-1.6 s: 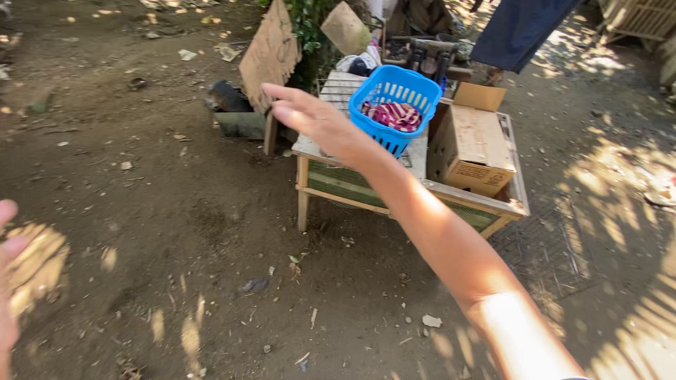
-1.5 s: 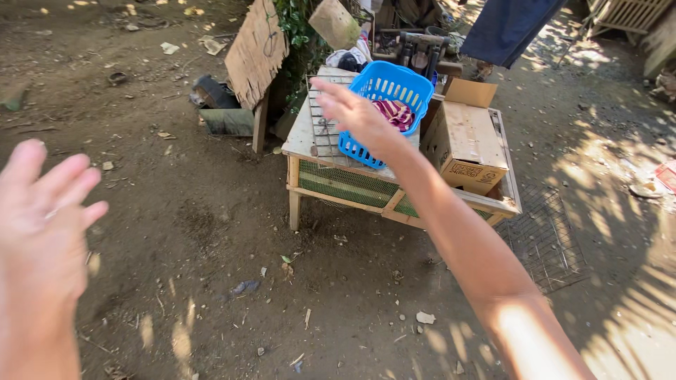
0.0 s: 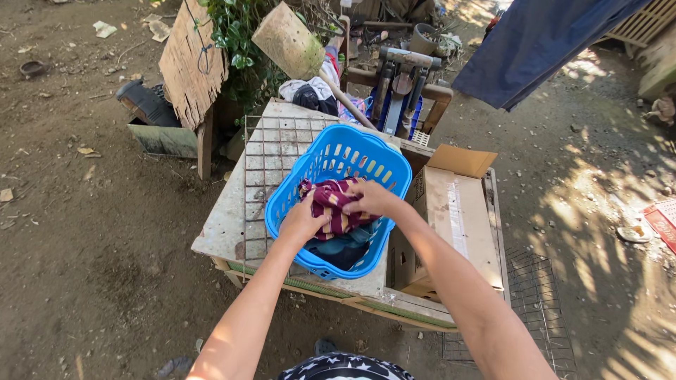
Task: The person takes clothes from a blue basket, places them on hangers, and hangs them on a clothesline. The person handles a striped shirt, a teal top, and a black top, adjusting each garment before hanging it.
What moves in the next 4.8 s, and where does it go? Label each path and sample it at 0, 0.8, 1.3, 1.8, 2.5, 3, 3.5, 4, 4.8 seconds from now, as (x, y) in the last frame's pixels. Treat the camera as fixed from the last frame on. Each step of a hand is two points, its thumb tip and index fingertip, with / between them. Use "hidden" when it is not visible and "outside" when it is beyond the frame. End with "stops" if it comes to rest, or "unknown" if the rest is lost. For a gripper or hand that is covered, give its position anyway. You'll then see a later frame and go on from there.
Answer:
maroon and yellow striped shirt: (336, 205) (336, 172) (306, 119) (300, 144) (325, 195) (325, 201) (320, 202) (323, 201) (332, 212)
teal top: (343, 243) (343, 243) (367, 217) (333, 214) (354, 193) stops
left hand: (327, 217)/(317, 199) (338, 167)/(322, 139) (305, 122)/(290, 96) (295, 150)/(275, 121) (313, 204)/(310, 182) (309, 196)/(301, 187) (302, 192)/(307, 187) (294, 192)/(306, 192) (321, 184)/(306, 167)
right hand: (345, 212)/(346, 203) (350, 121)/(350, 120) (333, 262)/(325, 229) (350, 201)/(353, 187) (342, 201)/(343, 175) (331, 214)/(334, 195) (333, 217)/(336, 209) (327, 221)/(334, 212) (353, 203)/(343, 196)

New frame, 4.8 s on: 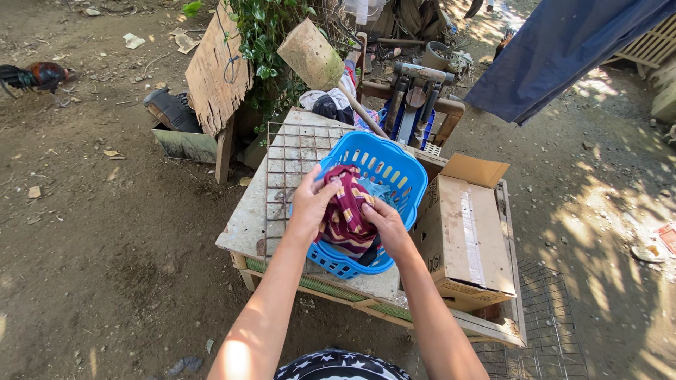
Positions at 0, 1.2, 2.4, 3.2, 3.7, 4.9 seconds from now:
maroon and yellow striped shirt: (345, 211) (349, 218) (304, 171) outside outside outside
left hand: (335, 184)/(321, 168) (325, 212)/(317, 187) (228, 161)/(224, 142) unknown
right hand: (366, 204)/(356, 197) (379, 200)/(381, 196) (368, 118)/(360, 89) outside outside unknown

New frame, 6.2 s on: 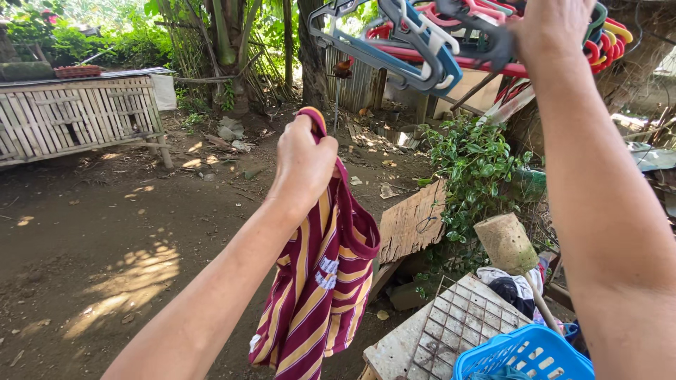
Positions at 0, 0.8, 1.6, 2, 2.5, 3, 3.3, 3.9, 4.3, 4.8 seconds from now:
maroon and yellow striped shirt: (319, 264) (339, 254) (298, 278) (270, 321) outside outside outside outside outside outside
pink plastic hanger: (465, 16) (439, 43) (433, 99) (302, 235) (256, 216) (268, 283) (241, 293) (174, 285) (118, 318) (142, 310)
left hand: (325, 141)/(320, 140) (331, 126)/(330, 129) (283, 158)/(279, 161) (244, 216)/(238, 215) (218, 289)/(203, 283) (185, 308)/(162, 310) (197, 316)/(194, 311) (132, 301)/(130, 304) (80, 335)/(70, 336) (104, 325)/(106, 320)
right hand: (507, 20)/(515, 4) (452, 38)/(455, 41) (447, 146)/(448, 140) (298, 268)/(298, 256) (234, 262)/(227, 259) (195, 288)/(196, 293) (170, 342)/(169, 328) (183, 362)/(176, 365) (232, 304)/(225, 298) (188, 289)/(188, 294)

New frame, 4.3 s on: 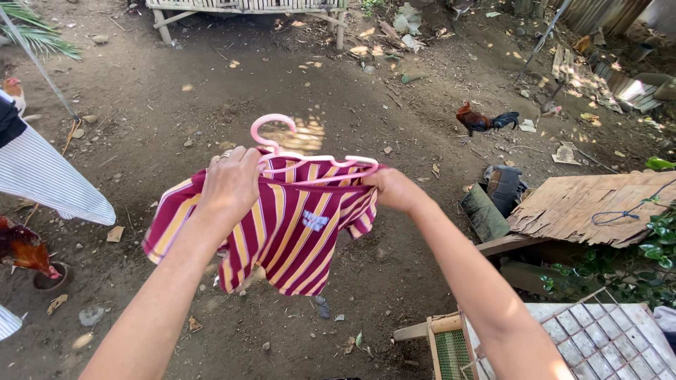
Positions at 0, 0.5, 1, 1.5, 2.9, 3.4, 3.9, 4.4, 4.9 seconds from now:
maroon and yellow striped shirt: (285, 227) (301, 231) (300, 238) (297, 248) (310, 257) (264, 263) (200, 257) (177, 269) (136, 268)
pink plastic hanger: (287, 165) (306, 167) (307, 166) (311, 169) (303, 175) (257, 179) (201, 192) (195, 190) (129, 166)
left hand: (263, 165)/(256, 162) (278, 165)/(279, 162) (289, 165)/(281, 168) (303, 171)/(295, 153) (267, 204)/(264, 179) (219, 201)/(214, 194) (168, 208)/(161, 209) (122, 220)/(117, 220) (35, 222)/(28, 222)
right hand: (367, 198)/(363, 190) (341, 167)/(340, 172) (353, 176)/(353, 159) (360, 173)/(359, 156) (340, 166)/(341, 155) (296, 170)/(296, 154) (245, 185)/(236, 171) (234, 184)/(234, 176) (183, 151)/(177, 141)

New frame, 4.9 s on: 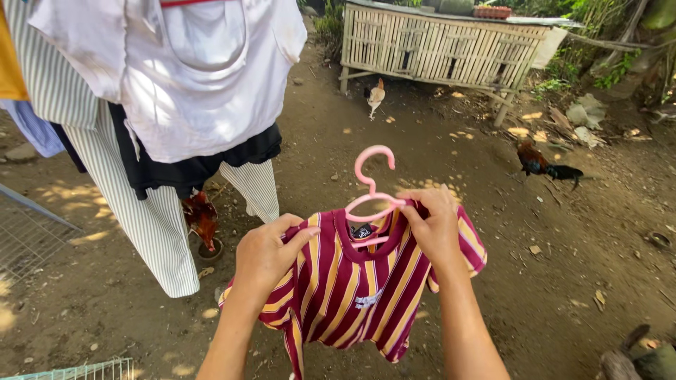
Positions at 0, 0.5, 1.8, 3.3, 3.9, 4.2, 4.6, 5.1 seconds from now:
maroon and yellow striped shirt: (349, 285) (306, 212) (252, 147) hidden hidden hidden hidden hidden
pink plastic hanger: (372, 207) (335, 61) outside hidden hidden hidden hidden hidden
left hand: (317, 229)/(305, 225) (255, 117)/(251, 107) (181, 1)/outside (407, 255)/(396, 248) outside outside outside outside
right hand: (403, 206)/(403, 197) (368, 56)/(361, 43) outside (586, 358)/(588, 325) outside outside outside outside

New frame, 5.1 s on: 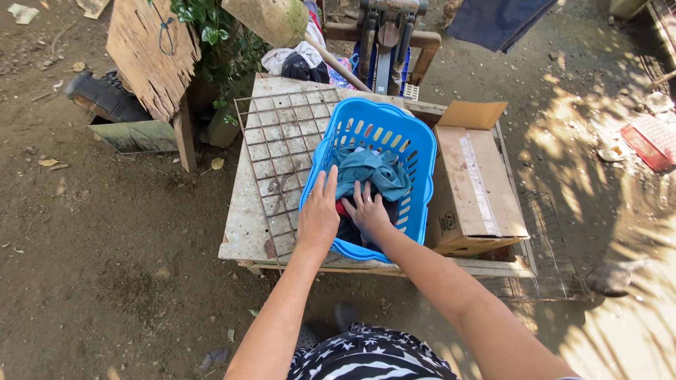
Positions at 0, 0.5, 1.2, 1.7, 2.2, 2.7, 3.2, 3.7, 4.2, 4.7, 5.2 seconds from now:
teal top: (372, 171) (366, 149) (388, 133) (388, 133) (388, 133) (388, 133) (388, 133) (388, 133) (384, 127) (376, 158) (441, 111)
black bra top: (364, 216) (378, 187) (387, 138) (387, 138) (387, 138) (387, 138) (387, 138) (378, 149) (372, 163) (378, 221) (378, 221)
red and black garment: (342, 211) (342, 211) (338, 205) (338, 200) (387, 193) (370, 171) (370, 171) (353, 176) (347, 199) stops
white garment: hidden (352, 242) (352, 242) (352, 242) (352, 197) (339, 194) (333, 200) (339, 202) (323, 212) (332, 234) (332, 234)
left hand: (326, 204)/(331, 168) (322, 207)/(328, 169) (323, 206)/(326, 171) (321, 211)/(328, 173) (325, 201)/(328, 173) (316, 186)/(315, 177) (314, 187)/(315, 176) (325, 202)/(333, 185) (328, 216)/(330, 214) (344, 190)/(337, 168) (339, 205)/(327, 188)
right hand: (366, 239)/(343, 199) (402, 154)/(394, 146) (358, 255)/(327, 212) (343, 220)/(328, 200) (376, 190)/(367, 163) (392, 177)/(389, 146) (344, 195)/(342, 190) (352, 180)/(368, 159) (378, 167)/(384, 151) (338, 227)/(333, 207) (384, 155)/(380, 150)

